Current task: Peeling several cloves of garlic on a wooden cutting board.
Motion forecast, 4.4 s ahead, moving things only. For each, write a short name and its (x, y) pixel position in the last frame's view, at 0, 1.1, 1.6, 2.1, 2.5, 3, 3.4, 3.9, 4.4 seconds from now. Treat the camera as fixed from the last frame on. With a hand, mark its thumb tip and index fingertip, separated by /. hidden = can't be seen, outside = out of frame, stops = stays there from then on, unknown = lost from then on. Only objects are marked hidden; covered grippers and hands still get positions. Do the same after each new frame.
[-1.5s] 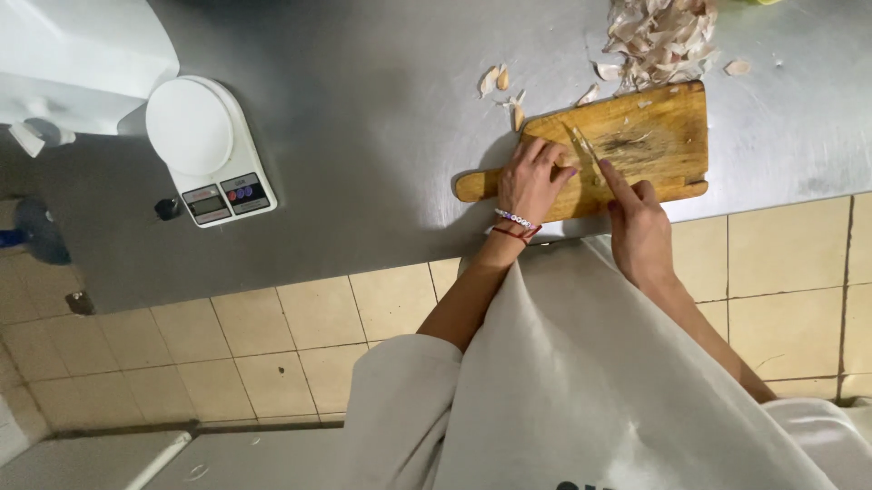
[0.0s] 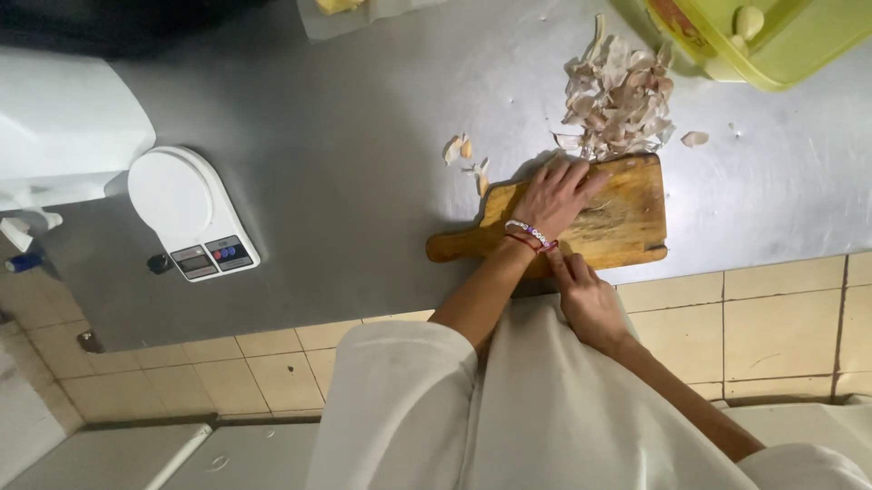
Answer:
orange-handled knife: (557, 245) (556, 225) (562, 260) (570, 262) (561, 266) (561, 275) (555, 271) (539, 279) (545, 276)
plump garlic clove: hidden (534, 238) (537, 273) (545, 281) (542, 284) (539, 277) (544, 276) (540, 260) (530, 260)
left hand: (581, 191)/(606, 166) (537, 244)/(528, 230) (534, 282)/(531, 265) (533, 293)/(530, 277) (531, 292)/(532, 277) (530, 274)/(533, 264) (532, 276)/(546, 267) (523, 253)/(536, 252) (529, 264)/(532, 258)
right hand: (568, 287)/(555, 241) (553, 238)/(567, 243) (543, 275)/(569, 281) (548, 276)/(577, 287) (550, 278)/(562, 281) (547, 277)/(570, 286) (542, 275)/(576, 282) (519, 291)/(548, 287) (529, 277)/(554, 269)

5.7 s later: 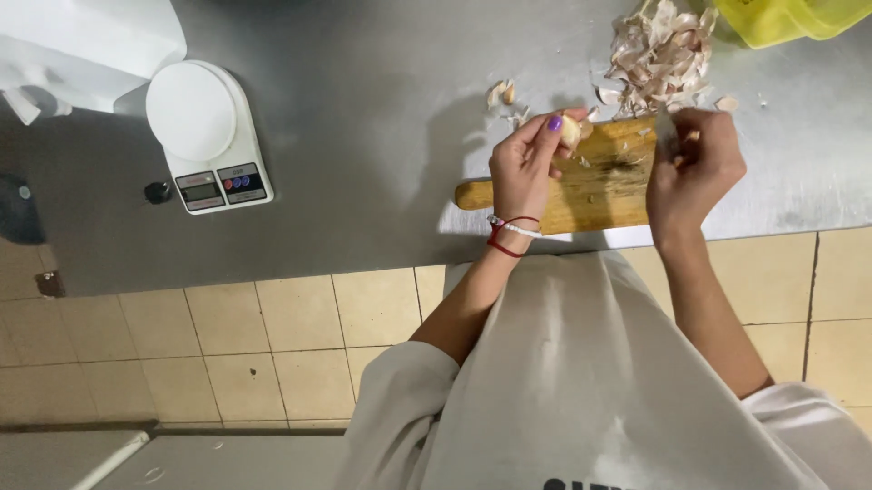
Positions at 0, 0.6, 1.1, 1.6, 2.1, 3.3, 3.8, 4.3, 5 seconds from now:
orange-handled knife: (670, 147) (622, 122) (636, 135) (633, 141) (634, 135) (682, 84) (632, 140) (666, 141) (662, 149)
plump garlic clove: (568, 132) (581, 132) (607, 150) (610, 156) (617, 155) (570, 124) (582, 129) (600, 149) (630, 159)
left hand: (559, 119)/(582, 115) (581, 137)/(576, 93) (605, 159)/(603, 103) (609, 169)/(611, 105) (618, 166)/(627, 117) (560, 119)/(561, 116) (571, 122)/(570, 113) (590, 142)/(597, 128) (597, 174)/(611, 155)
right hand: (675, 140)/(674, 129) (635, 132)/(624, 140) (619, 151)/(635, 166) (621, 157)/(627, 177) (632, 144)/(633, 179) (661, 84)/(671, 84) (588, 148)/(583, 139) (614, 156)/(611, 162) (629, 172)/(630, 166)

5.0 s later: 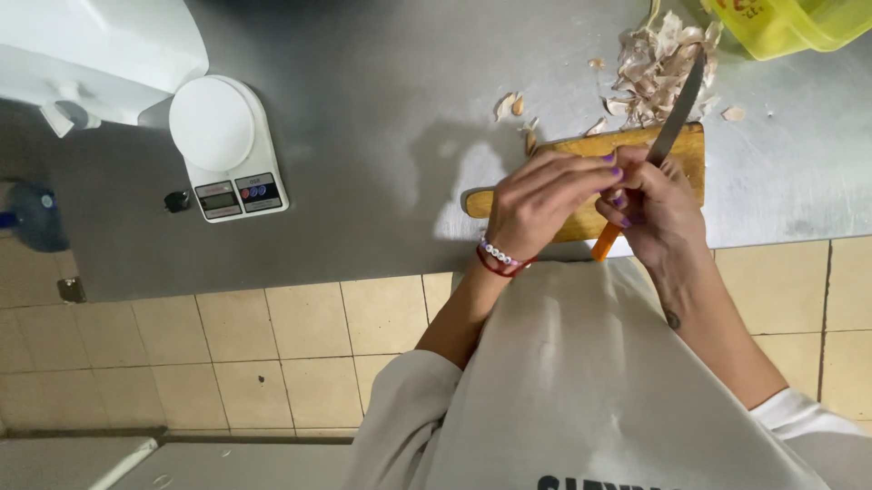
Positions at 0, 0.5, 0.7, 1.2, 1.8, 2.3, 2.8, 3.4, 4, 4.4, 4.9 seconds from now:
orange-handled knife: (657, 155) (674, 149) (689, 109) (678, 113) (636, 152) (615, 178) (642, 147) (652, 152) (637, 152) (648, 145) (697, 140)
plump garlic clove: (623, 165) (647, 172) (611, 141) (604, 136) (609, 157) (601, 146) (608, 151) (619, 150) (612, 154) (601, 131) (621, 133)
left hand: (591, 180)/(603, 161) (631, 165)/(643, 157) (594, 136)/(605, 126) (588, 137)/(592, 122) (603, 152)/(603, 130) (587, 138)/(587, 119) (597, 142)/(593, 130) (607, 148)/(602, 143) (605, 148)/(596, 139) (579, 133)/(577, 108) (602, 142)/(603, 121)
right hand: (625, 177)/(625, 172) (653, 147)/(640, 155) (670, 102)/(663, 103) (646, 126)/(662, 114) (608, 167)/(650, 173) (587, 186)/(625, 187) (597, 151)/(647, 167) (602, 149)/(655, 160) (610, 149)/(649, 179) (626, 151)/(652, 179) (641, 133)/(637, 131)

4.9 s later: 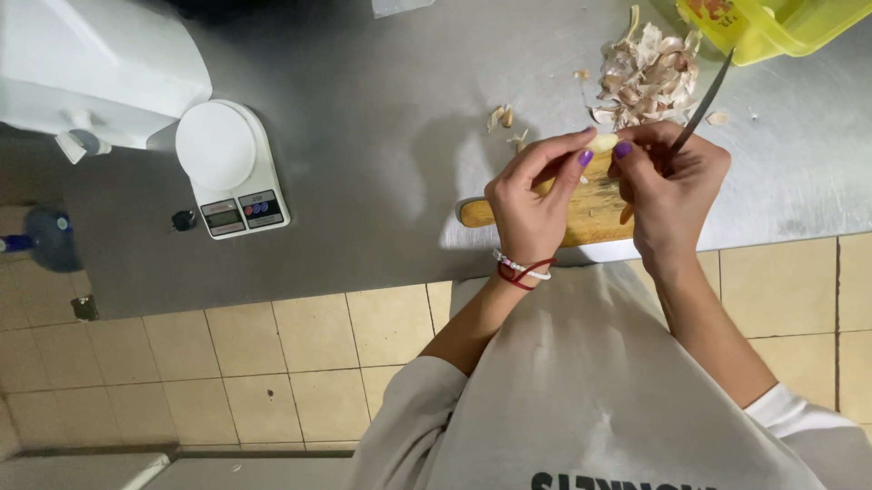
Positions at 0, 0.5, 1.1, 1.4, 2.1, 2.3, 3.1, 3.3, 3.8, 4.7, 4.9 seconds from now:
orange-handled knife: (676, 147) (675, 151) (661, 105) (687, 82) (702, 179) (662, 175) (592, 202) (587, 205) (584, 204) stops
plump garlic clove: (602, 143) (605, 143) (563, 139) (561, 142) hidden hidden hidden hidden hidden hidden hidden
slender garlic clove: hidden hidden hidden hidden hidden (517, 148) (547, 182) (556, 189) (561, 190) (560, 144) (563, 143)
left hand: (583, 151)/(584, 132) (587, 154)/(584, 136) (544, 137)/(566, 125) (551, 140)/(561, 129) (588, 10)/outside (503, 114)/(498, 104) (553, 185)/(542, 183) (555, 192)/(547, 188) (560, 197)/(560, 186) (552, 146)/(555, 147) (553, 146)/(560, 139)
right hand: (622, 142)/(619, 140) (625, 151)/(618, 149) (660, 106)/(669, 87) (688, 99)/(694, 100) (687, 182)/(700, 170) (666, 183)/(669, 174) (600, 218)/(601, 191) (595, 217)/(596, 198) (596, 230)/(587, 203) (601, 236)/(596, 200) (602, 223)/(590, 199)

